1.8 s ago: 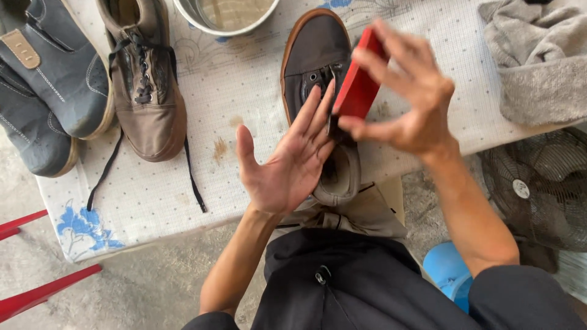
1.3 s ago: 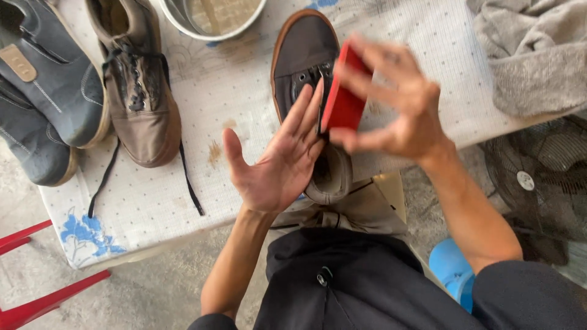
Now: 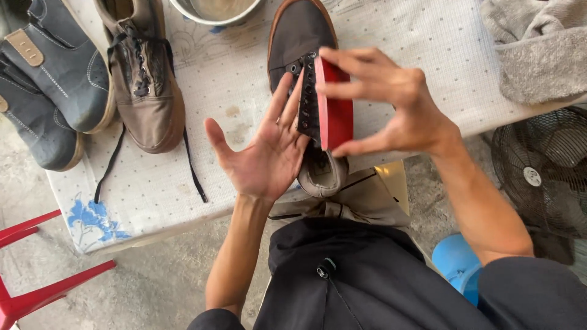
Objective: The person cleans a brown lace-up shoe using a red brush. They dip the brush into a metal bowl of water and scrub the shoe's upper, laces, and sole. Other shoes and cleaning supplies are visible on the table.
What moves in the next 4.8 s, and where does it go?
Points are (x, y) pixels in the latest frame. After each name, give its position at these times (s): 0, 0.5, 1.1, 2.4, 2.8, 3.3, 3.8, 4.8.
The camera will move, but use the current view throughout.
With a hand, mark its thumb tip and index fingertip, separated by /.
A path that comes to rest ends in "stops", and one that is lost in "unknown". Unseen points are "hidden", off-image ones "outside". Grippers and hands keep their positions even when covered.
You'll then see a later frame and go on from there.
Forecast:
red shoe brush: (334, 103) (341, 70) (367, 77) (290, 140) (291, 112) (305, 99) (306, 148) (305, 112)
dark brown unlaced shoe with gum sole: (308, 92) (312, 92) (315, 98) (241, 124) (245, 132) (269, 130) (257, 144) (268, 143)
left hand: (208, 122)/(295, 78) (215, 129)/(297, 79) (278, 122)/(282, 69) (210, 178)/(219, 84) (167, 210)/(218, 79) (182, 194)/(229, 84) (179, 219)/(224, 84) (185, 225)/(235, 100)
right hand: (328, 148)/(324, 80) (329, 124)/(334, 56) (361, 123)/(368, 38) (296, 188)/(281, 114) (307, 159)/(266, 96) (315, 146)/(277, 92) (315, 173)/(278, 116) (308, 172)/(288, 100)

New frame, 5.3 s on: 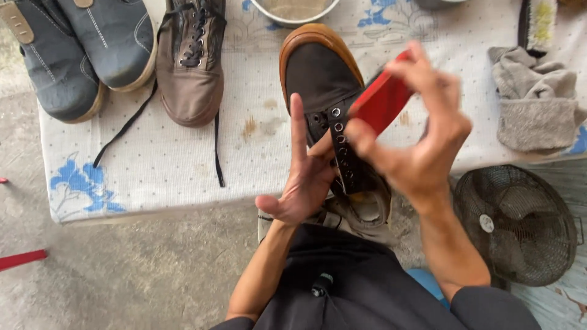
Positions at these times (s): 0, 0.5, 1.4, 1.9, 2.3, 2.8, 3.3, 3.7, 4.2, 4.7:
red shoe brush: (382, 97) (382, 117) (332, 162) (330, 166) (375, 132) (373, 137) (333, 163) (375, 141) (404, 163) (329, 169)
dark brown unlaced shoe with gum sole: (338, 126) (329, 130) (301, 130) (299, 130) (305, 133) (303, 128) (293, 125) (299, 129) (302, 126) (306, 122)
left hand: (254, 205)/(290, 104) (259, 204)/(280, 119) (252, 209)/(265, 144) (241, 205)/(252, 134) (239, 204)/(248, 134) (229, 197)/(245, 125) (236, 203)/(258, 126) (234, 203)/(250, 130) (235, 192)/(245, 116) (259, 168)/(250, 104)
right hand: (343, 143)/(380, 80) (339, 157)/(384, 93) (309, 187)/(336, 126) (307, 188)/(333, 134) (326, 167)/(364, 117) (338, 161)/(373, 116) (310, 181)/(344, 134) (331, 165)/(369, 121) (405, 210)/(409, 139) (329, 213)/(312, 147)

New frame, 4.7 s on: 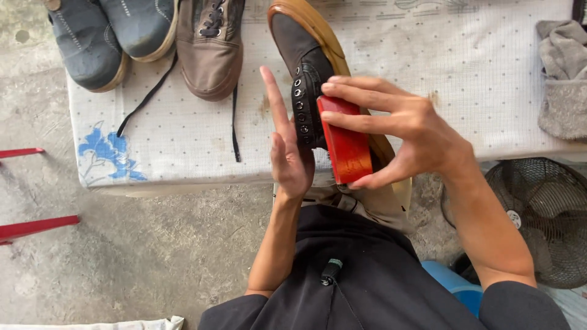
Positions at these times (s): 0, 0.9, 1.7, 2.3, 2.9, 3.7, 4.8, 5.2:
red shoe brush: (345, 140) (354, 120) (326, 112) (331, 75) (335, 115) (337, 104) (332, 79) (325, 136)
dark brown unlaced shoe with gum sole: (323, 88) (347, 90) (328, 96) (327, 98) (319, 95) (319, 97) (322, 93) (322, 88)
left hand: (272, 133)/(265, 69) (283, 116)/(324, 79) (222, 123)/(315, 75) (209, 128)/(313, 75) (199, 132)/(296, 74) (204, 137)/(302, 72) stops
right hand: (343, 187)/(329, 115) (334, 169)/(358, 95) (318, 159)/(315, 87) (309, 141)/(319, 59) (329, 164)/(324, 92) (317, 169)/(324, 95) (312, 141)/(321, 63) (320, 177)/(316, 107)

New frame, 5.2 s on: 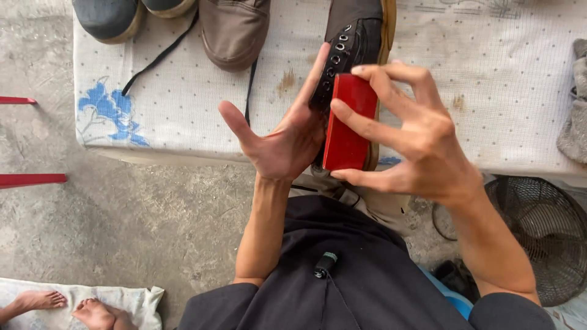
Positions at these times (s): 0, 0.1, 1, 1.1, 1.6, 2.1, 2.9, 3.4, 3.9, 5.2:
red shoe brush: (349, 123) (366, 86) (379, 74) (370, 116) (384, 74) (392, 85) (365, 94) (365, 109) (394, 97) (374, 152)
dark brown unlaced shoe with gum sole: (353, 72) (346, 76) (344, 82) (343, 76) (344, 80) (351, 84) (333, 82) (337, 80) (343, 80) (351, 82)
left hand: (224, 104)/(335, 48) (225, 108)/(335, 48) (223, 105)/(333, 46) (222, 102)/(333, 43) (218, 102)/(328, 45) (223, 101)/(327, 46) (217, 103)/(317, 45) (221, 103)/(320, 46) (220, 102)/(318, 44) (222, 139)/(298, 54)
right hand: (335, 165)/(346, 89) (336, 143)/(355, 66) (347, 134)/(372, 57) (352, 154)/(368, 84) (352, 136)/(366, 69) (355, 137)/(379, 67) (335, 146)/(353, 83) (340, 152)/(362, 87) (381, 136)/(380, 64) (358, 201)/(369, 131)

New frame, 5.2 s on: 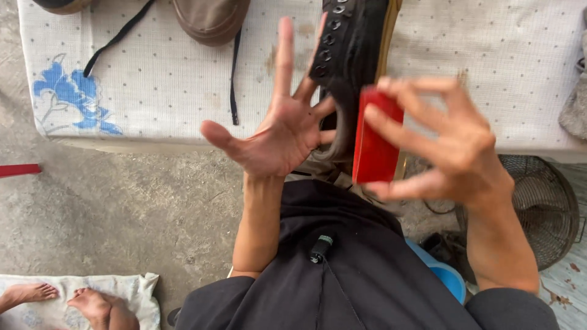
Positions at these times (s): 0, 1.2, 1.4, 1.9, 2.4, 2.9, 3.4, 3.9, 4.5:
red shoe brush: (377, 136) (352, 47) (356, 13) (389, 21) (382, 57) (369, 99) (366, 117) (390, 42) outside
dark brown unlaced shoe with gum sole: (353, 55) (360, 40) (355, 42) (357, 47) (356, 54) (360, 47) (367, 43) (367, 42) (373, 34)
left hand: (205, 127)/(290, 23) (236, 107)/(333, 22) (238, 107)/(336, 41) (232, 104)/(334, 19) (228, 105)/(337, 20) (224, 105)/(335, 22) (229, 108)/(341, 23) (242, 115)/(349, 29) (321, 112)/(400, 16)
right hand: (360, 190)/(372, 113) (335, 108)/outside (324, 94)/outside (343, 99)/(374, 7) (345, 127)/(368, 46) (342, 145)/(372, 73) (345, 165)/(369, 92) (351, 117)/(391, 21) (417, 62)/outside

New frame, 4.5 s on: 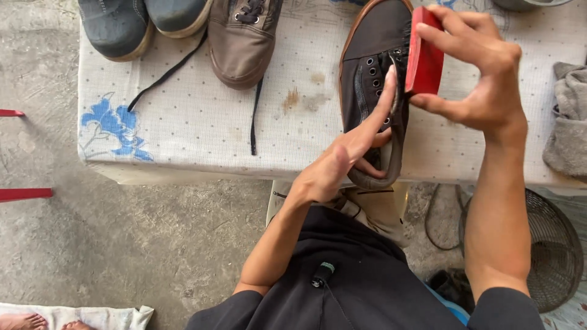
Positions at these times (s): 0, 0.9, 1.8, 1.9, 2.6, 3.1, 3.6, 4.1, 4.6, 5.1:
red shoe brush: (424, 52) (445, 87) (416, 106) (414, 107) (400, 100) (420, 89) (423, 76) (420, 64) (407, 89) (411, 87)
dark brown unlaced shoe with gum sole: (374, 90) (408, 95) (410, 99) (407, 100) (382, 99) (380, 102) (385, 106) (383, 101) (373, 96) (372, 98)
left hand: (336, 148)/(394, 75) (423, 83)/(400, 45) (387, 98)/(392, 49) (384, 103)/(392, 55) (332, 62)/(382, 51) (307, 59)/(385, 46) (323, 58)/(390, 44) (310, 63)/(378, 43) (284, 68)/(358, 39) (381, 103)/(352, 47)
right hand: (409, 108)/(419, 34) (448, 108)/(443, 68) (387, 145)/(432, 58) (391, 150)/(418, 65) (379, 124)/(392, 69) (397, 114)/(413, 63) (393, 85)/(425, 49) (393, 58)/(427, 55) (383, 86)/(402, 76) (403, 77)/(400, 81)

